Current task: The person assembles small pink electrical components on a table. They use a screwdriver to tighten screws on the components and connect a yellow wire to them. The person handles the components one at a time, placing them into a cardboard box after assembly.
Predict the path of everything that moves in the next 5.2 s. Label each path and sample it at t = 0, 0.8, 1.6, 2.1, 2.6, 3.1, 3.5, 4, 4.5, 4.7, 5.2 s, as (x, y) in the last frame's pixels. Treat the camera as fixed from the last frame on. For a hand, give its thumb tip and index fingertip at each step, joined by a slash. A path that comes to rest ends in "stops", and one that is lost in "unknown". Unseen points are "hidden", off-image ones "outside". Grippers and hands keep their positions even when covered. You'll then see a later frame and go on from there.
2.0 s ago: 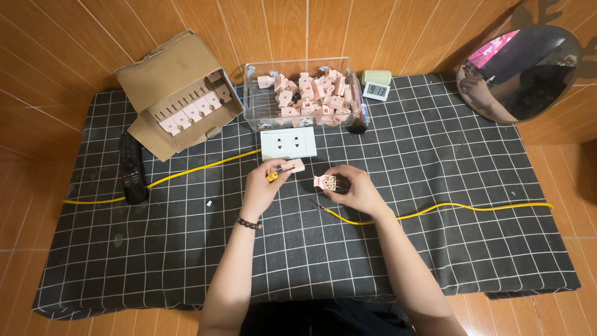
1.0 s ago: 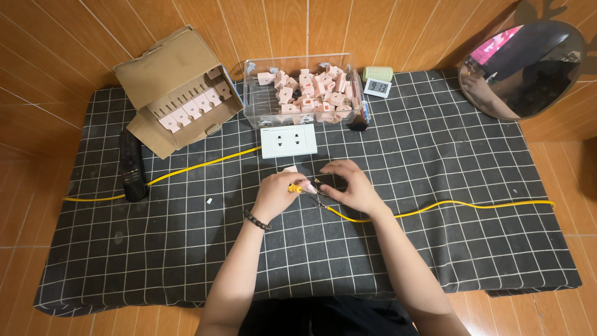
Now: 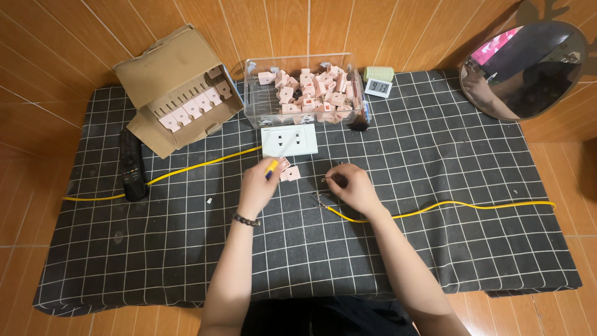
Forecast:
yellow-handled screwdriver: (276, 161) (310, 175) (298, 175) (299, 176) (298, 176) (300, 177) (300, 177) (301, 176) (299, 174) stops
metal plug prong: (326, 179) (323, 177) (344, 167) (343, 169) (342, 169) (343, 168) (342, 168) (344, 166) (343, 166) stops
left hand: (282, 169)/(284, 163) (319, 180)/(321, 176) (298, 177)/(300, 169) (298, 175)/(301, 171) (298, 176)/(301, 172) (299, 178)/(303, 173) (296, 175)/(300, 173) (296, 173)/(301, 176) (297, 176)/(298, 163) (292, 169)/(297, 174) (292, 171)/(295, 167)
right hand: (327, 181)/(326, 177) (324, 177)/(323, 172) (349, 162)/(345, 157) (345, 165)/(343, 160) (345, 165)/(342, 161) (344, 164)/(343, 160) (341, 165)/(342, 161) (344, 162)/(345, 159) (343, 163)/(344, 159) stops

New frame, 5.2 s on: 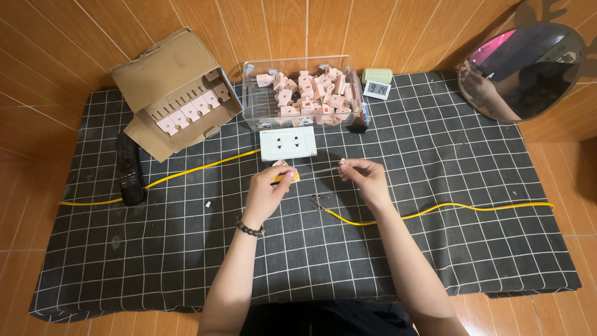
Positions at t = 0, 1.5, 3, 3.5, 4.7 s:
metal plug prong: (341, 165) (328, 184) stops
right hand: (340, 166)/(341, 162) (339, 169)/(341, 164) (342, 167)/(342, 163) (341, 166)/(340, 162) (351, 159)/(348, 155)

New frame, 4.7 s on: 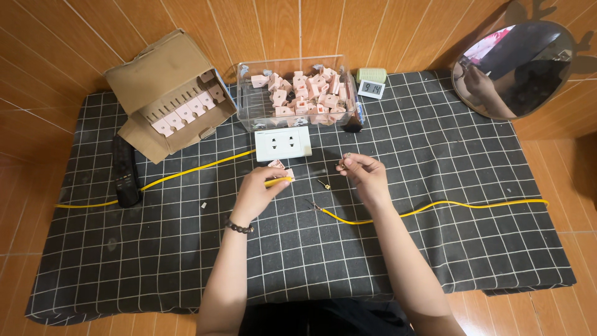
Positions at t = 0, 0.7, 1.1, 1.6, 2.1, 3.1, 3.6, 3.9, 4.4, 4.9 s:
yellow-handled screwdriver: (288, 179) (290, 192) (290, 192) (290, 192) (290, 192) hidden hidden hidden (291, 191) (287, 182)
metal plug prong: (342, 164) (343, 164) (343, 165) (337, 176) (336, 168) (333, 179) stops
yellow cable with stripped end: (435, 203) (435, 203) (434, 203) (410, 206) (379, 234) (387, 249) (387, 250) (387, 253) stops
left hand: (288, 182)/(288, 174) (331, 218)/(337, 207) (331, 219)/(341, 215) (295, 179)/(304, 173) (233, 158)/(237, 147) (311, 195)/(316, 187) (313, 198)/(318, 190) (315, 201)/(321, 192) (280, 189)/(281, 181) (277, 184)/(286, 178)
right hand: (346, 159)/(344, 155) (346, 161)/(343, 156) (347, 161)/(344, 157) (339, 178)/(334, 175) (310, 209)/(305, 206) (338, 173)/(335, 167) (338, 175)/(334, 170) (339, 174)/(334, 168) (341, 169)/(337, 165) (342, 168)/(338, 163)

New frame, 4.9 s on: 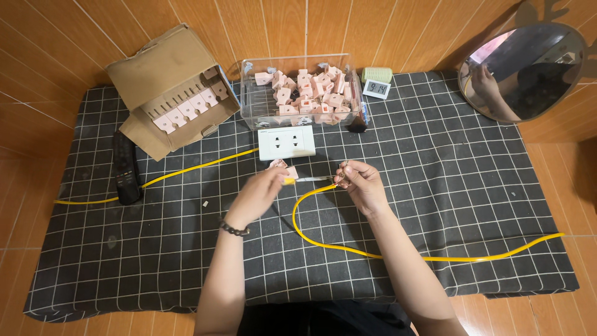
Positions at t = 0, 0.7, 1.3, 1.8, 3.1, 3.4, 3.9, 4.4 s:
yellow-handled screwdriver: (290, 181) (287, 182) (286, 180) (287, 183) (292, 182) (290, 181) (294, 189) (303, 200)
left hand: (280, 183)/(289, 177) (287, 181)/(285, 178) (286, 183)/(288, 177) (282, 181)/(285, 180) (294, 184)/(299, 177) (293, 185)/(296, 176) (317, 187)/(311, 206) (320, 208)/(335, 211)
right hand: (345, 168)/(342, 163) (339, 170)/(337, 165) (332, 172)/(331, 167) (331, 172)/(331, 168) (333, 169)/(333, 166) (338, 166)/(336, 163) (340, 169)/(335, 165) (340, 170)/(333, 167)

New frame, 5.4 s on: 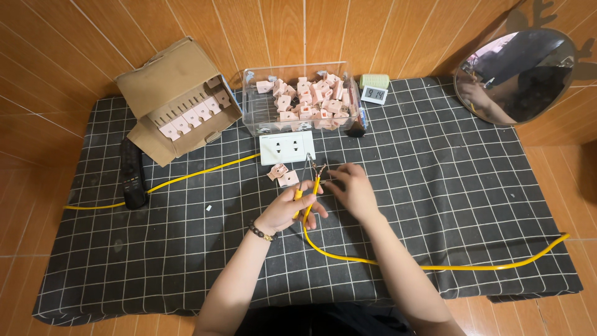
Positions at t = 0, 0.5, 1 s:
right hand: (327, 185)/(329, 173) (328, 177)/(330, 174) (344, 166)/(339, 162)

